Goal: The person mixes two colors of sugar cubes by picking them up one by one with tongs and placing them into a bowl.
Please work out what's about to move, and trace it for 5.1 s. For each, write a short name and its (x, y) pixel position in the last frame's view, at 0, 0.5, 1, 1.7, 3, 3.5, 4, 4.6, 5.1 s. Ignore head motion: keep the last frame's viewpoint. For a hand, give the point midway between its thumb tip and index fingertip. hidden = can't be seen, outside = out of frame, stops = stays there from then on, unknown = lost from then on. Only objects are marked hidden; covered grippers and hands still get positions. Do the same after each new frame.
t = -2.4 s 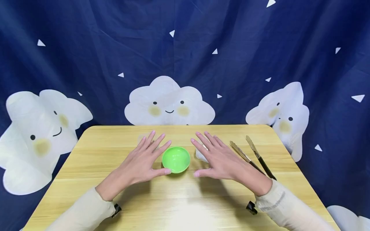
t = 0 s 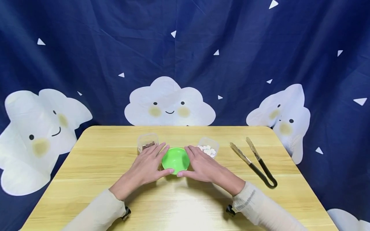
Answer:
left hand: (170, 159) (169, 160) (166, 160) (165, 162) (166, 166) (166, 165) (166, 164) (170, 160) (177, 167)
right hand: (180, 160) (180, 160) (180, 158) (181, 160) (183, 161) (182, 159) (187, 159) (196, 157) (204, 156)

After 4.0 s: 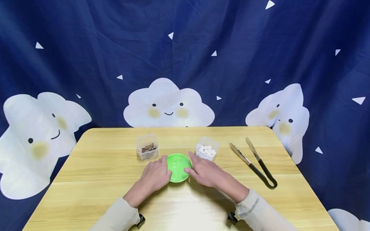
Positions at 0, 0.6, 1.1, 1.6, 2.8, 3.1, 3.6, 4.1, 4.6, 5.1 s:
left hand: (165, 166) (170, 162) (176, 168) stops
right hand: (186, 161) (195, 158) (203, 157) (209, 158) (227, 152) (239, 151) (252, 163) (253, 165) stops

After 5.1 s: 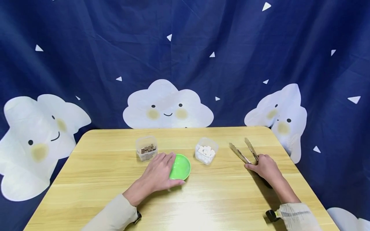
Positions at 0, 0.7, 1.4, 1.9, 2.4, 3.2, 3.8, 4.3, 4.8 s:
metal tongs with black handle: (253, 162) (252, 158) (251, 155) (249, 151) (248, 149) (248, 139) (237, 136) (228, 134) (223, 137)
right hand: (252, 167) (250, 158) (247, 152) (248, 147) (246, 147) (239, 139) (232, 135) (223, 132) (217, 137)

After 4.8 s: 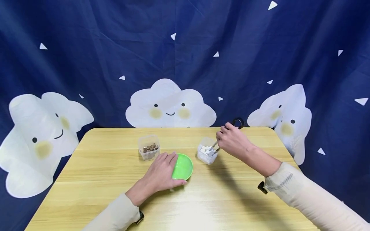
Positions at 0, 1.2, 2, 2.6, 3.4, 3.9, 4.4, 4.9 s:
metal tongs with black handle: (226, 137) (221, 139) (224, 138) (229, 134) (226, 134) (217, 140) (210, 146) (209, 147)
white sugar cube: hidden hidden hidden (209, 149) (204, 148) (193, 155) (187, 162) (187, 163)
right hand: (220, 137) (218, 141) (221, 140) (222, 133) (219, 131) (211, 138) (205, 144) (204, 145)

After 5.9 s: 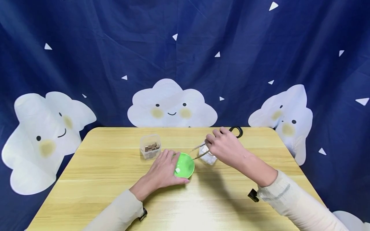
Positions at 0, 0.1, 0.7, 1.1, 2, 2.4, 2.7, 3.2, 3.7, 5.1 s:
metal tongs with black handle: (216, 142) (217, 142) (230, 137) (234, 139) (229, 142) (226, 141) stops
right hand: (210, 140) (211, 139) (222, 133) (230, 137) (227, 141) (223, 142) stops

